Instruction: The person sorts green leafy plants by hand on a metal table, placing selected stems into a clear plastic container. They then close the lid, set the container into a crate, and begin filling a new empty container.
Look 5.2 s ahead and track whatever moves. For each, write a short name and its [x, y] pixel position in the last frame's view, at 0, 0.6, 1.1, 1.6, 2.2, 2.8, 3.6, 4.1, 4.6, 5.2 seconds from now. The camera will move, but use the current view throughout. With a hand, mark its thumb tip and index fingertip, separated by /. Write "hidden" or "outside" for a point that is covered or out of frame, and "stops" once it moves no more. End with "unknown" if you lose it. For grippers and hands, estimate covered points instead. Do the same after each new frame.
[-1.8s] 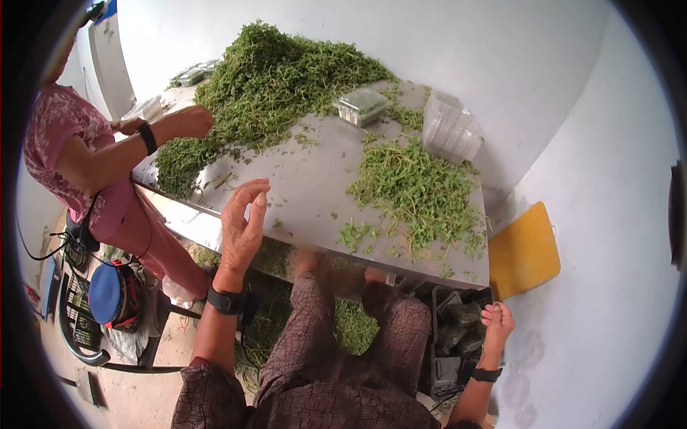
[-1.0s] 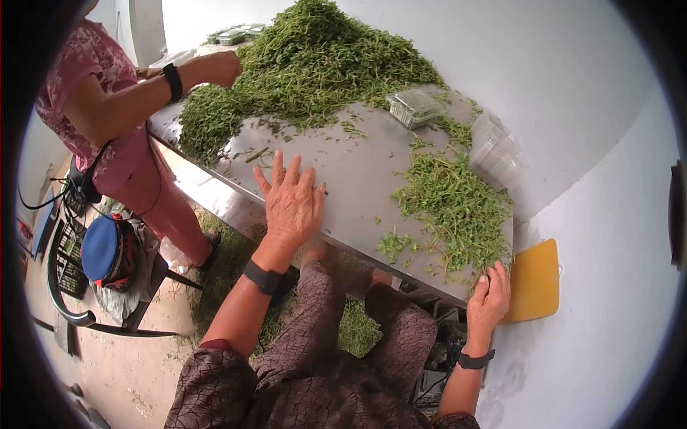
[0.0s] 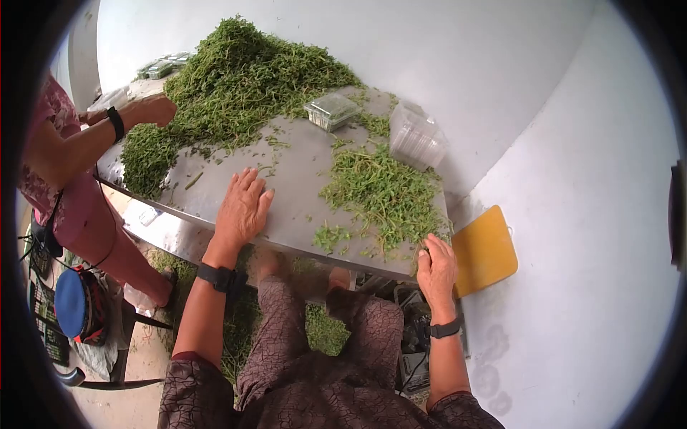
clear plastic clamshell container: [418, 131] [418, 131] [414, 130] [413, 130] [414, 130] [411, 94] [264, 164] [269, 167] [277, 174] [277, 174]
left hand: [267, 192]/[261, 181] [262, 189]/[255, 180] [265, 193]/[257, 185] [262, 188]/[255, 186] [264, 196]/[255, 187] [263, 196]/[255, 187] [246, 198]/[240, 155] [236, 191]/[214, 151] [240, 198]/[241, 167] [254, 198]/[273, 184]
right hand: [425, 252]/[427, 243] [430, 135]/[431, 125] [416, 129]/[417, 131] [422, 120]/[421, 120] [426, 127]/[427, 124] [422, 110]/[422, 109] [326, 193]/[315, 188] [362, 200]/[351, 178] [408, 258]/[408, 231] [399, 238]/[403, 242]

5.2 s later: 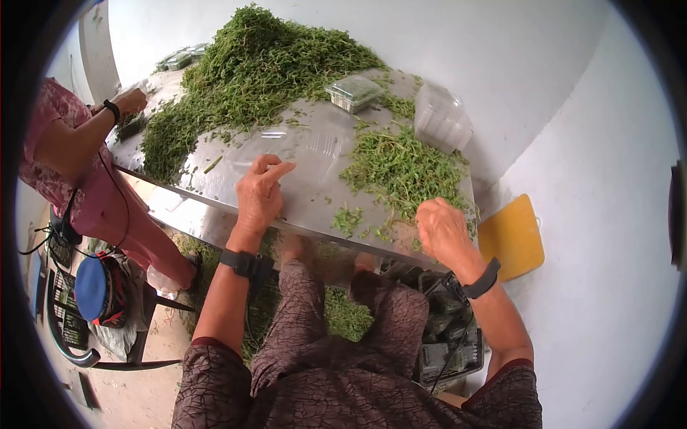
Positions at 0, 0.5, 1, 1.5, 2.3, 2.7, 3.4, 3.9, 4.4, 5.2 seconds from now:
left hand: [272, 180]/[291, 166] [269, 186]/[284, 172] [270, 180]/[285, 171] [271, 178]/[285, 168] [271, 176]/[286, 165] [269, 173]/[285, 164] [271, 174]/[284, 165] [270, 186]/[284, 170] [276, 206]/[288, 172] [281, 186]/[284, 159]
right hand: [422, 223]/[426, 227] [403, 145]/[400, 128] [411, 144]/[407, 142] [430, 184]/[428, 183] [434, 247]/[440, 231] [436, 246]/[441, 232] [439, 245]/[441, 231] [447, 239]/[444, 244] [450, 235]/[446, 238] [450, 233]/[445, 237]

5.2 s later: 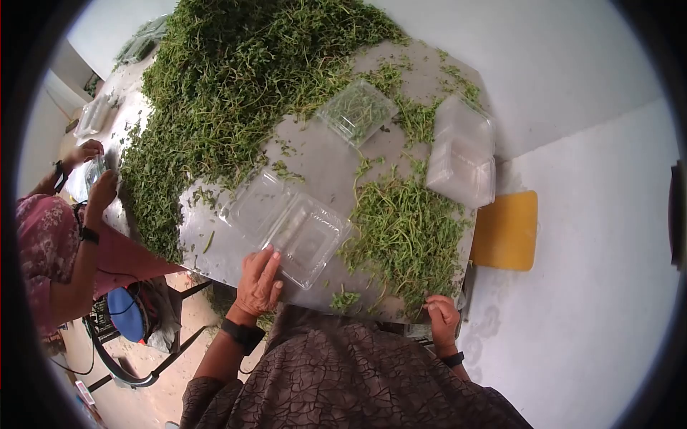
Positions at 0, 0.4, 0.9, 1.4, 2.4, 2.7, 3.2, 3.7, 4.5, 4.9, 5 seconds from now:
clear plastic clamshell container: [287, 224] [287, 224] [287, 224] [287, 224] [287, 224] [287, 224] [297, 215] [297, 223] stops
leafy green sprig: hidden hidden hidden [412, 231] [315, 239] stops
left hand: [281, 281]/[279, 254] [279, 280]/[282, 256] [278, 271]/[285, 255] [284, 271]/[295, 260] [287, 276]/[288, 252] [291, 279]/[290, 255] [324, 288]/[319, 267] [327, 291]/[322, 263] [311, 285]/[302, 256] stops
right hand: [431, 306]/[426, 306] [431, 304]/[426, 304] [435, 297]/[431, 298] [411, 251]/[426, 240] [384, 257]/[383, 255] [399, 278]/[399, 277] [404, 284]/[405, 282] [415, 286]/[420, 282] [428, 254]/[431, 258] [415, 236]/[418, 239] [401, 237]/[403, 239]

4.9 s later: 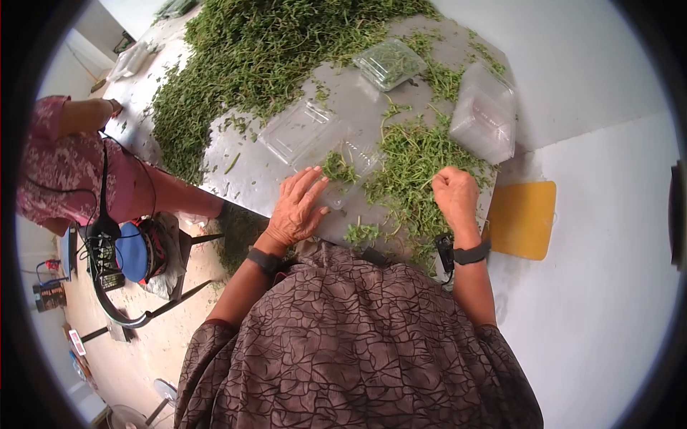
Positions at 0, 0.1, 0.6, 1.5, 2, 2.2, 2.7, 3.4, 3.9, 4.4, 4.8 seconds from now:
long leafy green stem: hidden hidden [443, 144] [424, 144] [347, 167] [349, 172] [348, 167] [351, 165] hidden hidden hidden
leafy green sprig: hidden hidden hidden hidden hidden hidden hidden hidden hidden [430, 167] [450, 151]
left hand: [323, 208]/[326, 179] [324, 209]/[322, 178] [320, 209]/[328, 184] [319, 209]/[326, 182] [318, 207]/[320, 182] [319, 208]/[322, 183] [323, 207]/[330, 188] [352, 207]/[351, 189] [362, 195]/[357, 174] [315, 211]/[322, 183] [309, 212]/[314, 185]
right hand: [437, 177]/[439, 181] [424, 164]/[425, 167] [434, 146]/[446, 140] [440, 129]/[435, 132] [378, 172]/[377, 161] [370, 196]/[366, 180] [368, 190]/[367, 186] [372, 186]/[379, 186] [408, 179]/[411, 169] [436, 178]/[444, 176] [464, 162]/[463, 164]

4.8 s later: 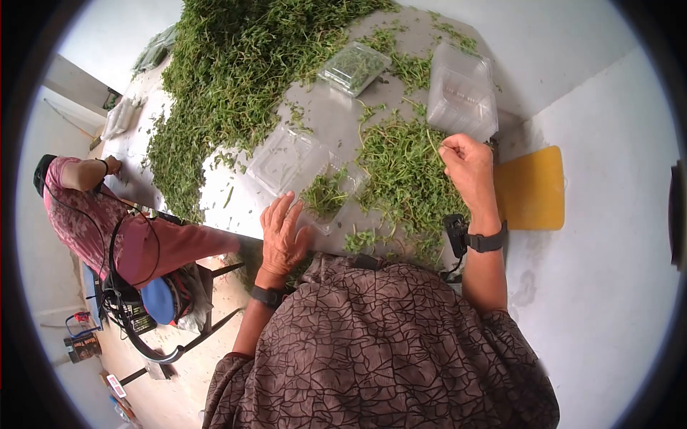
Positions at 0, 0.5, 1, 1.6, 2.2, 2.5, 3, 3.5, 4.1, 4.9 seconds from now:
leafy green sprig: [430, 139] [352, 169] [327, 187] hidden hidden hidden hidden hidden hidden hidden
leafy green sprig: hidden hidden hidden hidden hidden [404, 171] [386, 165] [325, 188] hidden hidden
right hand: [442, 147]/[442, 150] [368, 173]/[364, 167] [405, 211]/[405, 207] [361, 252]/[351, 238] [414, 181]/[415, 173] [407, 179]/[408, 178] [385, 167]/[385, 162] [371, 189]/[378, 183] [375, 176]/[375, 186] [402, 155]/[410, 136]

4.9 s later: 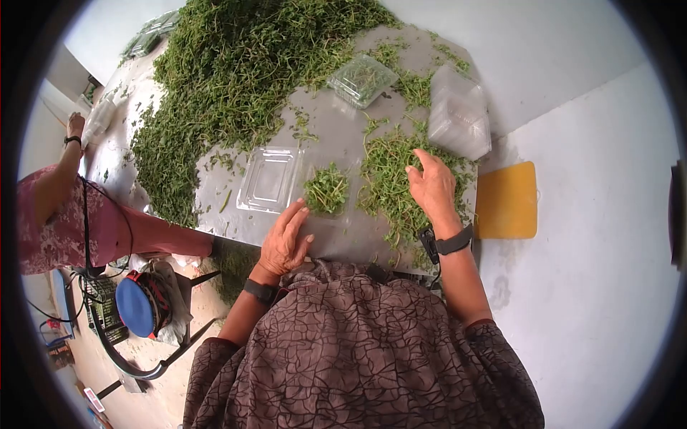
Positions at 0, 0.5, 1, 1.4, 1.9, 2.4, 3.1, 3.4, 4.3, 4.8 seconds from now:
leafy green sprig: hidden hidden [404, 163] [403, 148] [332, 187] hidden hidden hidden hidden hidden
leafy green sprig: hidden hidden hidden hidden hidden [402, 188] [416, 152] [374, 159] [336, 184] hidden
left hand: [308, 238]/[306, 210] [308, 236]/[307, 210] [310, 235]/[308, 209] [313, 237]/[310, 210] [314, 236]/[311, 210] [314, 236]/[311, 209] [314, 236]/[308, 207] [314, 237]/[307, 207] [336, 228]/[327, 196] [339, 228]/[327, 208]
right hand: [408, 168]/[416, 151] [430, 155]/[430, 154] [403, 168]/[409, 166] [413, 146]/[409, 149] [389, 160]/[387, 154] [400, 198]/[399, 185] [427, 161]/[424, 159] [383, 168]/[377, 166] [421, 204]/[421, 204] [426, 208]/[427, 210]

